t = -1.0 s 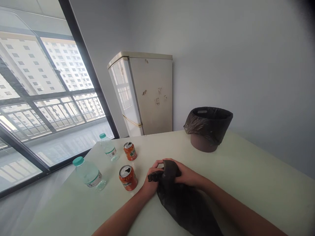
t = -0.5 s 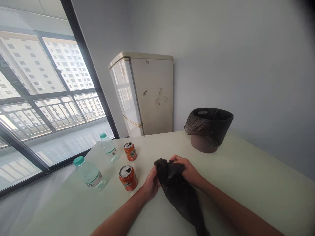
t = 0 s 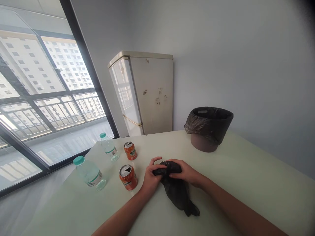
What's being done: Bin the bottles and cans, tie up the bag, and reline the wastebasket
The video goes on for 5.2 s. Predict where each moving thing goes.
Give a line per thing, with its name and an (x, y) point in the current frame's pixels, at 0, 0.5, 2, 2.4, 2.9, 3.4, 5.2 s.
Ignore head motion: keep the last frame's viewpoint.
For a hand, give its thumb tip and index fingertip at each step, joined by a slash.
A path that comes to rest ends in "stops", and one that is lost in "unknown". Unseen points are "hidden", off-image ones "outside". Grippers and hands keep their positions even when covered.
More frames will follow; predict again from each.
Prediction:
crumpled spare black trash bag: (175, 186) (171, 174) (169, 167) (170, 169) (168, 167) (171, 170) (256, 187)
left hand: (165, 174)/(166, 167) (167, 170)/(164, 163) (169, 173)/(167, 165) (166, 174)/(166, 166) (169, 173)/(165, 160) (172, 177)/(164, 161) (165, 167)/(169, 179)
right hand: (171, 174)/(166, 164) (179, 172)/(167, 160) (172, 171)/(170, 159) (171, 163)/(170, 161) (170, 171)/(170, 168) (174, 176)/(169, 166) (251, 183)/(247, 165)

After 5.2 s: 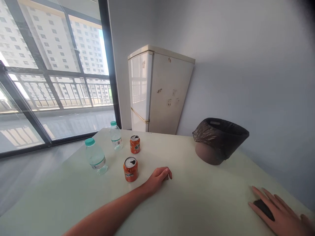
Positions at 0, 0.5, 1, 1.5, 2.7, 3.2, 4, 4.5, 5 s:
crumpled spare black trash bag: (264, 209) (271, 212) stops
brown plastic wastebasket: (213, 150) (213, 150) (213, 150) (204, 157) (170, 162) stops
translucent black bin liner: (219, 137) (219, 137) (212, 136) (204, 141) (168, 149) stops
clear bottle with teal cap: (96, 157) (96, 157) (96, 157) (96, 157) (92, 158) (91, 152) (187, 122) (172, 136) (170, 137)
left hand: (169, 167)/(170, 180) (169, 168)/(169, 183) (170, 169)/(165, 183) (173, 198)/(158, 192) unknown
right hand: (251, 204)/(251, 185) (239, 159)/(237, 147) (217, 134)/(218, 130) (207, 138)/(205, 135) (95, 147)/(88, 143) (101, 148)/(89, 144) (207, 115)/(210, 110) (178, 129)/(176, 128) (176, 134)/(172, 133)

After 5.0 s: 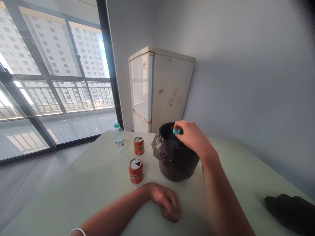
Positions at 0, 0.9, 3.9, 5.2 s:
clear bottle with teal cap: (175, 138) (173, 139) hidden (163, 137)
clear bottle with teal cap: (120, 138) (120, 138) (128, 122) (182, 137)
left hand: (176, 223)/(164, 213) (178, 223)/(165, 214) (182, 213)/(168, 207) (182, 218)/(165, 206)
right hand: (181, 134)/(177, 133) (180, 138)/(174, 138) (144, 121)/(137, 112) (182, 134)/(181, 132)

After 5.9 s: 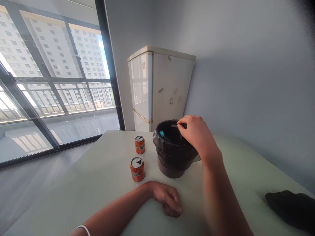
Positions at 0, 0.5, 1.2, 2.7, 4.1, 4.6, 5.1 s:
orange soda can: (138, 169) (136, 172) (154, 136) hidden hidden hidden hidden
orange soda can: (140, 145) (140, 145) (140, 145) (140, 142) (130, 144) (126, 141) (149, 127)
left hand: (183, 214)/(166, 204) (181, 212)/(165, 204) (181, 214)/(166, 205) (183, 199)/(172, 186) unknown
right hand: (181, 125)/(177, 129) (138, 169)/(134, 164) (167, 140)/(158, 129) (136, 158)/(134, 154) (127, 154)/(128, 144) (124, 153)/(122, 143) (149, 139)/(148, 117)

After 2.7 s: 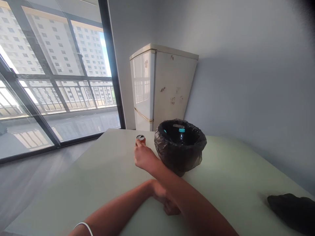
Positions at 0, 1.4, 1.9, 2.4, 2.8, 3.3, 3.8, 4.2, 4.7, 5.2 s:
translucent black bin liner: (180, 148) (180, 148) (180, 148) (180, 148) (180, 148) (176, 150) (177, 150) (173, 148) (173, 147) (173, 142)
orange soda can: (141, 141) (131, 142) (127, 140) (151, 126) (190, 127) (182, 137) (182, 139) stops
right hand: (137, 157)/(135, 153) (128, 153)/(129, 143) (124, 152)/(122, 142) (152, 137)/(151, 116) (192, 131)/(195, 122) (182, 138)/(183, 132) (212, 146)/(209, 142) (202, 152)/(196, 151) (198, 144)/(193, 142) (211, 125)/(211, 127)

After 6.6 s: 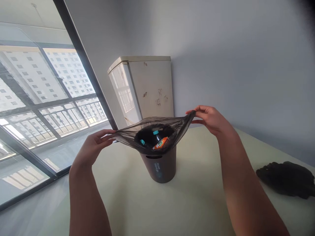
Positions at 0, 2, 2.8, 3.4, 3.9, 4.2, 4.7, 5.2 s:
translucent black bin liner: (155, 138) (155, 136) (155, 135) (157, 142) (158, 143) (159, 143) stops
left hand: (116, 141)/(115, 132) (133, 144)/(143, 125) (113, 118)/(122, 131) (143, 129)/(150, 128) (152, 130)/(153, 125) (162, 136)/(160, 134) (155, 130)/(155, 127) (162, 138)/(164, 126)
right hand: (190, 112)/(193, 115) (179, 137)/(166, 119) (183, 109)/(177, 117) (170, 129)/(163, 126) (161, 118)/(163, 127) (155, 131)/(159, 138) (153, 136)/(153, 125) (158, 117)/(162, 125)

